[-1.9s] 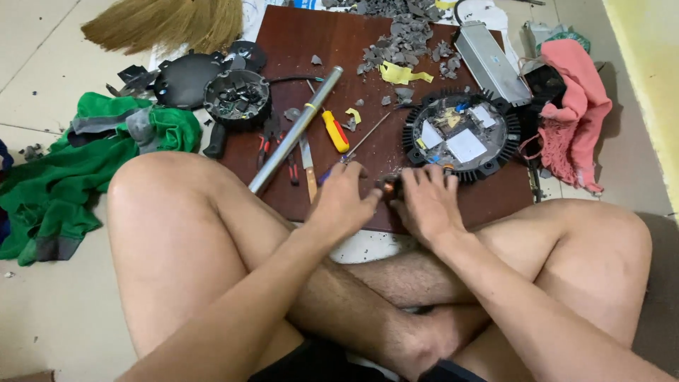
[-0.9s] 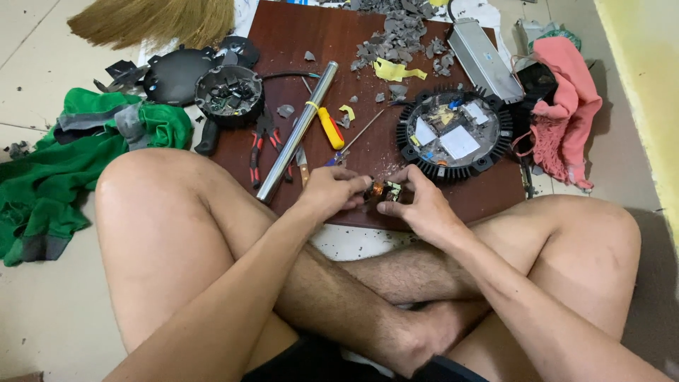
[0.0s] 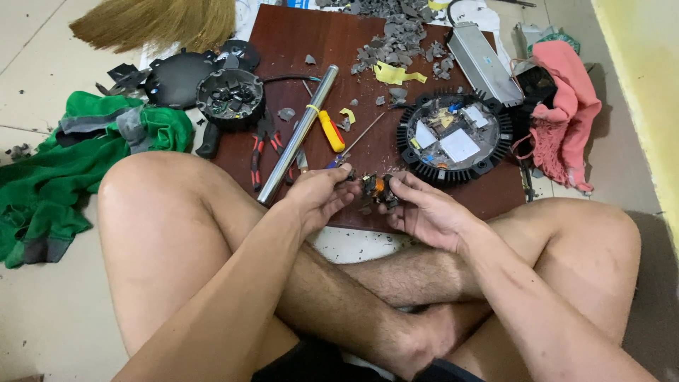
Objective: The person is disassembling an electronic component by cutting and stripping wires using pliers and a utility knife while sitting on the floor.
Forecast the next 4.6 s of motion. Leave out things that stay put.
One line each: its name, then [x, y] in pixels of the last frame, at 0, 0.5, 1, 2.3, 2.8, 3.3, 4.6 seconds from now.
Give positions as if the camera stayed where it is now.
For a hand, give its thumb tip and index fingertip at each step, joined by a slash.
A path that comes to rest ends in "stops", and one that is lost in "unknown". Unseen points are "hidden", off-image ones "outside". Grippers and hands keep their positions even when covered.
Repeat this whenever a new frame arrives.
small transformer with copper coil: [379, 188] [417, 181] [395, 189] [380, 211] [367, 205] [373, 204] [383, 202]
left hand: [349, 166]/[350, 174] [296, 136]/[307, 143] [286, 142]/[292, 142] [375, 216]/[370, 203] [364, 195]/[356, 190] [364, 195]/[360, 189] [377, 208]/[369, 193]
right hand: [393, 182]/[390, 182] [425, 170]/[426, 176] [400, 178]/[408, 182] [389, 200]/[389, 195] [392, 202]/[386, 206] [380, 203]/[380, 195] [387, 191]/[387, 195]

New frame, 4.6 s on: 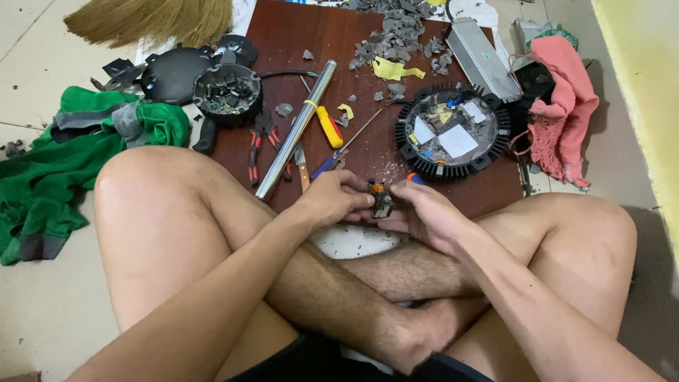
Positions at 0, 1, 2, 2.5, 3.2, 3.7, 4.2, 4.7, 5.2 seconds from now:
small transformer with copper coil: [381, 198] [382, 208] [389, 192] [410, 189] [413, 186] [402, 181] [391, 188] [388, 189] [398, 184]
knife with wooden handle: [302, 168] [302, 168] [302, 168] [302, 168] [309, 170] [364, 188] [371, 196] [355, 171] [369, 195]
left hand: [375, 204]/[367, 189] [368, 197]/[365, 194] [370, 194]/[365, 192] [351, 211]/[351, 209] [325, 185]/[310, 169] [373, 178]/[379, 179] [387, 189]/[387, 169] [364, 182]/[368, 170] [383, 186]/[386, 172]
right hand: [385, 187]/[385, 191] [376, 190]/[385, 189] [396, 179]/[399, 181] [415, 179]/[406, 175] [422, 173]/[414, 173] [398, 181]/[399, 167] [389, 193]/[392, 176] [389, 186]/[389, 176] [407, 178]/[405, 175]

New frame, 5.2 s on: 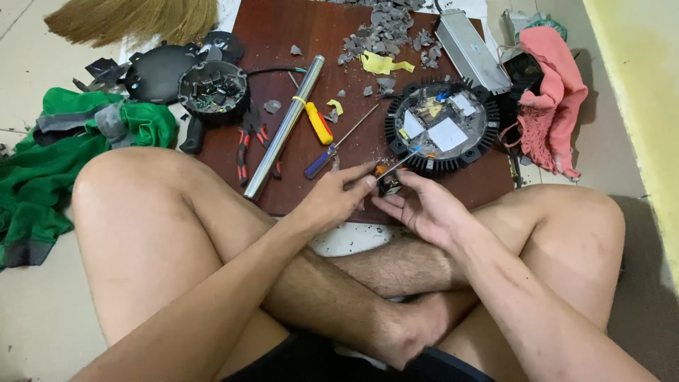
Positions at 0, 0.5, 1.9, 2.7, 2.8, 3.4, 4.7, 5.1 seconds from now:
small transformer with copper coil: [387, 179] [386, 185] [384, 183] [417, 165] [418, 166] [416, 166] [404, 173] [393, 177]
knife with wooden handle: [356, 191] [357, 193] [351, 185] [351, 182] [351, 183] [348, 187] [344, 190] [340, 172]
left hand: [371, 181]/[375, 167] [372, 184]/[376, 167] [367, 181]/[374, 170] [372, 184]/[362, 198] [370, 184]/[363, 200] [368, 191]/[357, 210] [362, 195]/[356, 212] [366, 174]/[353, 184]
right hand: [396, 173]/[394, 169] [395, 178]/[391, 177] [390, 173]/[390, 169] [423, 161]/[416, 165] [423, 162]/[417, 166] [421, 159]/[422, 170] [408, 164]/[397, 163] [403, 164]/[388, 161]

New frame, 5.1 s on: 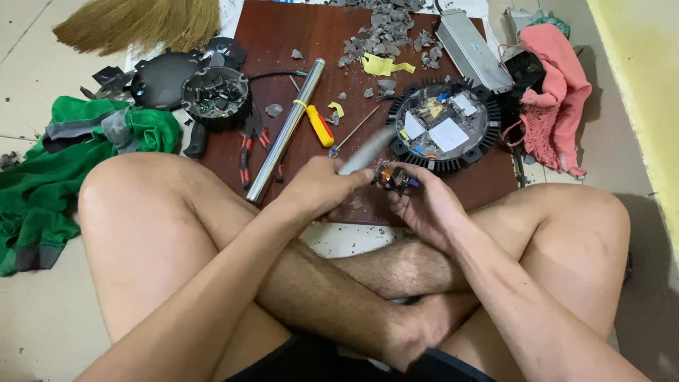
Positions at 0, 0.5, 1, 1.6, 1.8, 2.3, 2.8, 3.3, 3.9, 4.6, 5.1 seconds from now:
small transformer with copper coil: [394, 178] [388, 190] [375, 194] [368, 197] [375, 191] [371, 194] [377, 193] [376, 192] [378, 193] [370, 197] [367, 200]
knife with wooden handle: [339, 174] [358, 180] [349, 168] [316, 158] [344, 173] [353, 178] [353, 174] [343, 176] [354, 179] [339, 173] [341, 172]
left hand: [365, 176]/[353, 186] [371, 189]/[366, 191] [365, 176]/[357, 186] [341, 168]/[339, 161] [366, 195]/[362, 190] [360, 185]/[352, 188] [368, 181]/[353, 180] [364, 193]/[355, 192] [359, 186]/[353, 184] [359, 181]/[349, 186] [360, 182]/[342, 187]
right hand: [403, 166]/[389, 163] [394, 177]/[387, 183] [381, 183]/[373, 176] [374, 198]/[369, 183] [375, 188]/[376, 181] [370, 190]/[373, 181] [369, 191]/[374, 179] [368, 188]/[377, 181] [364, 193]/[376, 181] [371, 209]/[370, 183] [374, 212]/[369, 188]

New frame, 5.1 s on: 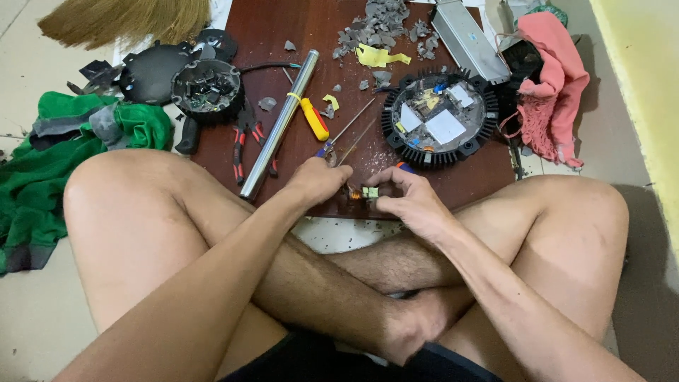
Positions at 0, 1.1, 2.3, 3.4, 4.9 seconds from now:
small transformer with copper coil: [363, 195] [378, 171] [364, 192] [408, 167] [399, 179]
knife with wooden handle: [336, 167] [335, 181] [308, 152] [348, 167] [357, 195]
strip of amber tape: hidden [368, 162] [345, 150] [292, 134] [292, 134]
left hand: [356, 177]/[337, 182] [377, 176]/[367, 166] [335, 142]/[335, 149] [356, 163]/[354, 161] [377, 183]/[378, 177]
right hand: [370, 207]/[365, 183] [391, 168]/[392, 168] [379, 193]/[373, 177] [418, 170]/[402, 175] [405, 164]/[382, 186]

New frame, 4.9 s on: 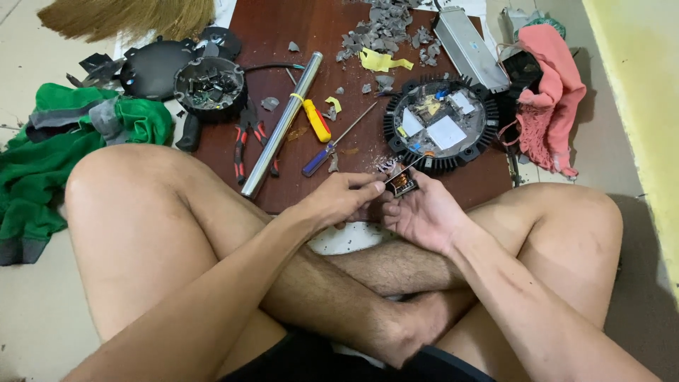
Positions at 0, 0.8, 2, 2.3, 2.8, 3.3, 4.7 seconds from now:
knife with wooden handle: [359, 197] [358, 200] [359, 198] [348, 189] [330, 179] [328, 186] [322, 189]
left hand: [379, 186]/[380, 180] [380, 188]/[384, 198] [382, 182]/[380, 172] [376, 181]/[378, 171] [356, 165]/[347, 171] [359, 173]/[351, 190] [357, 178]/[343, 181]
right hand: [408, 168]/[384, 188] [409, 170]/[381, 187] [408, 166]/[382, 185] [404, 166]/[381, 185] [423, 165]/[400, 180] [419, 170]/[401, 184] [417, 167]/[403, 185]

